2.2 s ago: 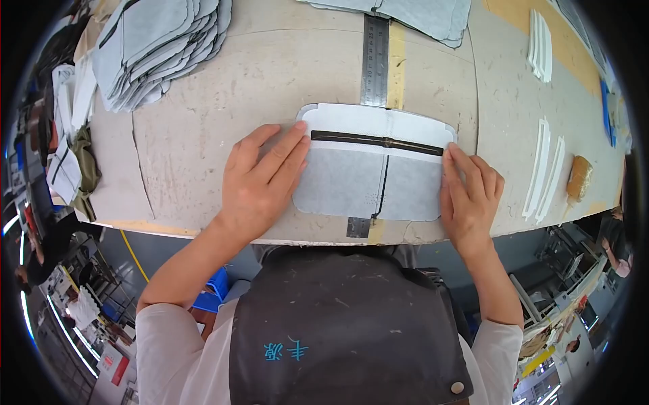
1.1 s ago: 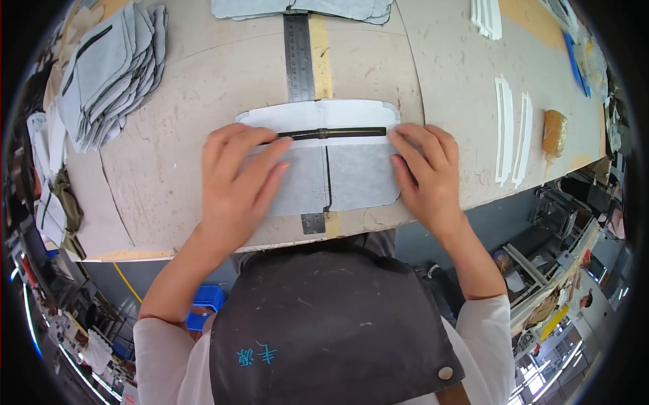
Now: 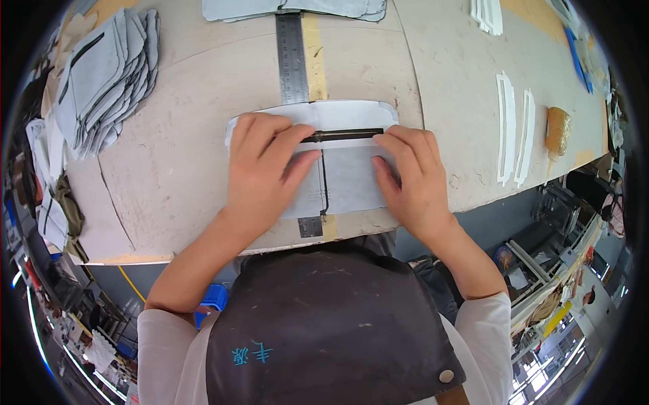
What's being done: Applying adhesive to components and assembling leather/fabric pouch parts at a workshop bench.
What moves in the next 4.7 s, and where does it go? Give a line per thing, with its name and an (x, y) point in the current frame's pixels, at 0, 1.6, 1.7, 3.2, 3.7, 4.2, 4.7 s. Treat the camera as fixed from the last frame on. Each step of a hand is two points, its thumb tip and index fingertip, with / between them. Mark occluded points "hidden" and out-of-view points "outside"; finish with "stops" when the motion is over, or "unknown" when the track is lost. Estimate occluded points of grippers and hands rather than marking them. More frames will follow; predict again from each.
grey pouch panel with white reinforcement: (320, 160) (318, 159) (319, 159) (316, 159) (317, 161) (322, 160) (335, 140)
left hand: (306, 154)/(308, 134) (255, 167)/(268, 151) (254, 167)/(267, 152) (286, 136)/(290, 111) (310, 123)/(310, 111) (310, 141)/(312, 116) (311, 122)/(311, 96)
right hand: (381, 161)/(374, 138) (343, 163)/(335, 145) (343, 163)/(334, 145) (396, 120)/(389, 106) (341, 100)/(340, 96) (341, 80)/(339, 75) (398, 108)/(404, 82)

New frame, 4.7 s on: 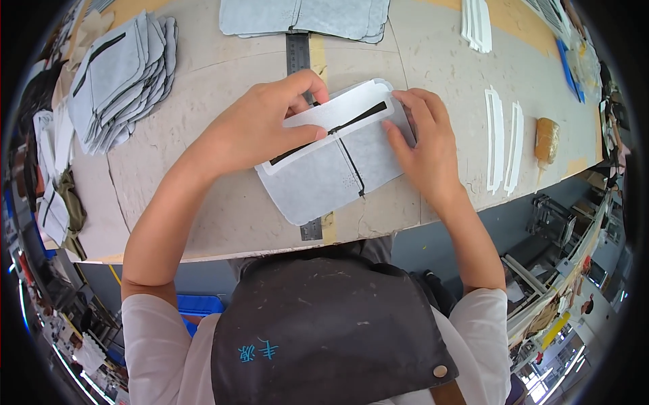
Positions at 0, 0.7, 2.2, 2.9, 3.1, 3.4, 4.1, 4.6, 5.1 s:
grey pouch panel with white reinforcement: (335, 152) (306, 170) (295, 165) stops
left hand: (313, 134)/(314, 111) (283, 151)/(289, 134) (317, 112)/(296, 112) (317, 108)/(298, 108) (317, 108)/(299, 109) (316, 107)/(300, 107) (300, 112)/(286, 107) stops
right hand: (392, 122)/(398, 98) (341, 126)/(337, 115) (360, 169)/(348, 141) (358, 170)/(349, 142) (359, 171)/(348, 142) (349, 165)/(332, 133) (351, 162)/(319, 134) (330, 166)/(309, 142) (327, 164)/(308, 143)

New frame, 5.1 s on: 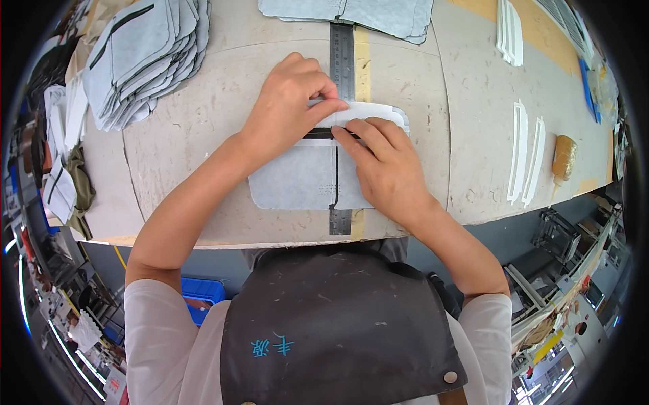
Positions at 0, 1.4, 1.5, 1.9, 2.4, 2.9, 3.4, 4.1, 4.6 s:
grey pouch panel with white reinforcement: (329, 156) (330, 150) (337, 153) (329, 155) (312, 163) stops
left hand: (338, 105)/(327, 98) (323, 168)/(332, 117) (327, 168)/(335, 115) (305, 155)/(294, 113) (160, 101)/(158, 115) (75, 94)/(76, 101) (66, 134)/(66, 132) (64, 137)/(66, 135) (47, 139)/(47, 135)
right hand: (358, 159)/(342, 135) (365, 148)/(347, 117) (365, 148)/(349, 119) (372, 160)/(364, 117) (387, 159)/(377, 115) (398, 155)/(386, 118) (402, 158)/(396, 122) (400, 159)/(393, 124) (396, 158)/(388, 123)

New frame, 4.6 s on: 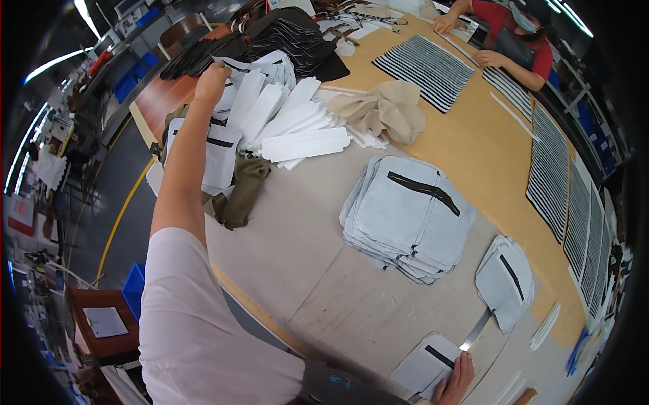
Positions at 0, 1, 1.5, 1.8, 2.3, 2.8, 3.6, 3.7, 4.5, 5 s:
spare grey pouch panel: (239, 76) (261, 78) (261, 78) hidden hidden hidden hidden hidden hidden hidden
left hand: (225, 77)/(228, 72) (397, 320)/(396, 316) (423, 342)/(420, 339) (413, 376)/(445, 354) (376, 362)/(413, 332) (417, 360)/(434, 357) (418, 361)/(433, 358) (417, 363)/(435, 359) (391, 349)/(413, 350) (448, 354)/(460, 345)
right hand: (445, 376)/(457, 358) (439, 374)/(455, 354) (435, 374)/(452, 354) (428, 372)/(446, 352) (433, 384)/(459, 362) (438, 379)/(446, 368) (425, 379)/(432, 367) (427, 379)/(437, 366) (440, 392)/(450, 375) (460, 372)/(472, 361)

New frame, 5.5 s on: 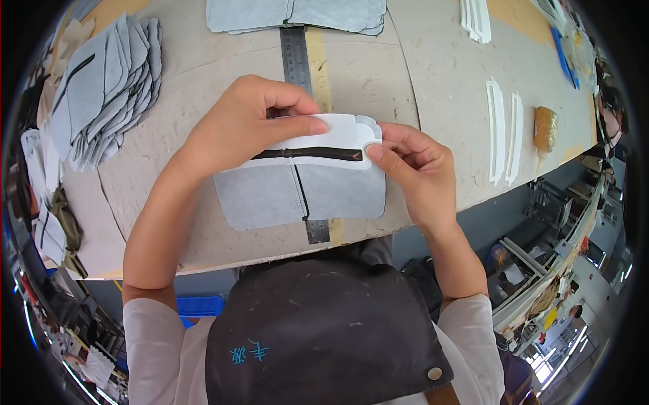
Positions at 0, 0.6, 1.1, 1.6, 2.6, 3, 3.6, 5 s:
grey pouch panel with white reinforcement: (299, 173) (296, 173) (330, 149) (335, 149) (305, 154) (219, 174) (219, 174) (227, 181)
left hand: (318, 130)/(314, 129) (304, 131)/(298, 132) (237, 131)/(244, 133) (237, 135)/(249, 137) (218, 157)/(217, 130) (174, 185)/(149, 158) (180, 183)/(159, 150) (216, 225)/(173, 181)
right hand: (368, 148)/(363, 127) (370, 144)/(370, 120) (415, 121)/(414, 107) (412, 121)/(412, 107) (392, 115)/(393, 99) (268, 138)/(249, 94) (252, 164)/(234, 113) (269, 171)/(257, 107)

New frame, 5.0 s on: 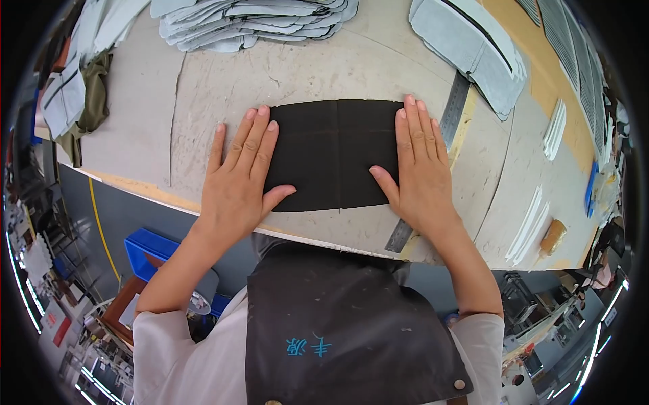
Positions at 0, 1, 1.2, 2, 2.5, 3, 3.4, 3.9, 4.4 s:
grey pouch panel with white reinforcement: (335, 155) (385, 172) (384, 161) (399, 134) (463, 52) (470, 51) stops
grey pouch panel with black slit: outside outside outside outside outside outside (461, 180) (437, 190) (448, 198)
left hand: (284, 189)/(273, 121) (335, 86)/(333, 48) (316, 91)/(323, 81) (343, 71)/(347, 78) outside outside (422, 120)/(450, 81) (374, 122)/(362, 131) (392, 143)/(379, 141)
right hand: (371, 168)/(399, 111) (442, 170)/(413, 137) (472, 175)/(442, 144) (485, 150)/(466, 143) (519, 85)/(511, 75) (495, 119)/(484, 96) (482, 148)/(453, 128) (475, 174)/(467, 195) (470, 191)/(484, 173)

